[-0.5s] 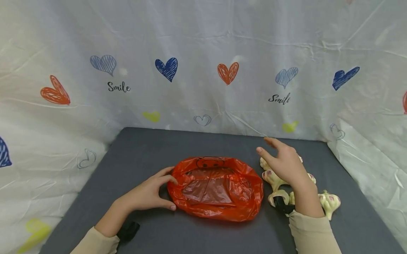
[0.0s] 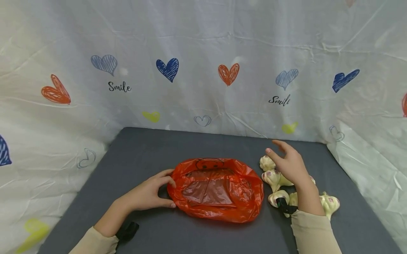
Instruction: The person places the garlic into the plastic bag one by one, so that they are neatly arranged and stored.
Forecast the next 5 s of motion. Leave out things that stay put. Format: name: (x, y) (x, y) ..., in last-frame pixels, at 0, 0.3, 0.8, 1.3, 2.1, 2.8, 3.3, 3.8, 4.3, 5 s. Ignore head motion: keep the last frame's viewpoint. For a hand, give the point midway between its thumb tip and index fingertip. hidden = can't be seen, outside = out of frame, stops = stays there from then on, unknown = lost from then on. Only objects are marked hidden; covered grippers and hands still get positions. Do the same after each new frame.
white garlic bulb with purple streaks: (267, 163) (267, 163) (267, 163) (267, 163) (263, 162) (262, 163) (262, 162) (263, 160) (263, 158) (259, 155)
right hand: (268, 145) (266, 146) (261, 150) (260, 152) (259, 156) (257, 159) (257, 159) (259, 157) (260, 154) (256, 150)

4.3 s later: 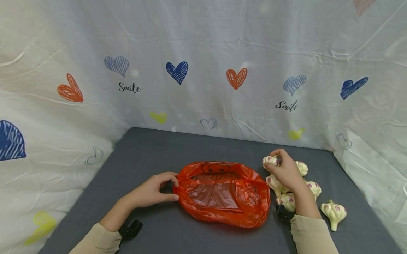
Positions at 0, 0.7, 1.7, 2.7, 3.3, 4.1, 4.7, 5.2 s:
white garlic bulb with purple streaks: (270, 162) (266, 159) (259, 155) (241, 158) (234, 161) (220, 167) (212, 173) (208, 179)
right hand: (266, 159) (262, 154) (256, 151) (237, 156) (229, 159) (216, 165) (208, 172) (203, 176)

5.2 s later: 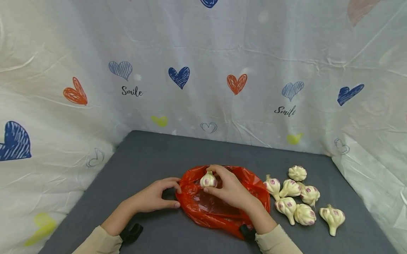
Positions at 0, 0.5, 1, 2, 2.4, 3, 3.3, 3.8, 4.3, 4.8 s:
right hand: (204, 179) (202, 181) (203, 182) (202, 182) (202, 183) (205, 180) (206, 178) (214, 171) (225, 163) (240, 159)

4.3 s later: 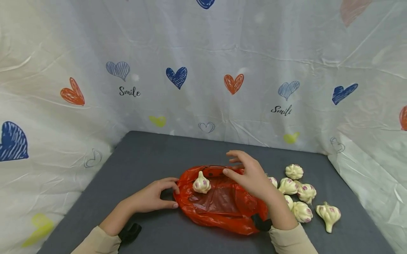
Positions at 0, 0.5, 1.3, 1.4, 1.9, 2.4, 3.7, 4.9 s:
right hand: (223, 162) (238, 158) (261, 153) (264, 153) (274, 154) (289, 152) (293, 159) (289, 169)

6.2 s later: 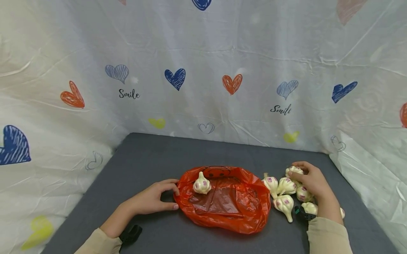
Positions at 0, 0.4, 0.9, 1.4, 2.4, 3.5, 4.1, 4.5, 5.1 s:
white garlic bulb with purple streaks: (294, 173) (296, 170) (297, 164) (293, 161) (280, 157) (270, 157) (264, 159) (260, 159) (255, 161)
right hand: (289, 168) (292, 164) (294, 158) (289, 155) (276, 152) (266, 153) (259, 154) (256, 155) (251, 157)

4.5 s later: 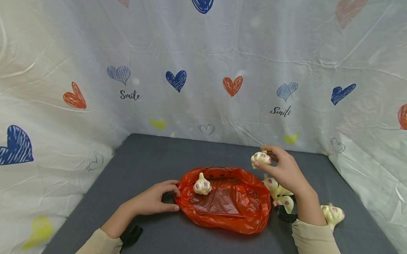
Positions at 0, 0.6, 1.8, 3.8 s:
white garlic bulb with purple streaks: (261, 159) (255, 162) (243, 167) (219, 181)
right hand: (257, 156) (251, 158) (237, 164) (213, 178)

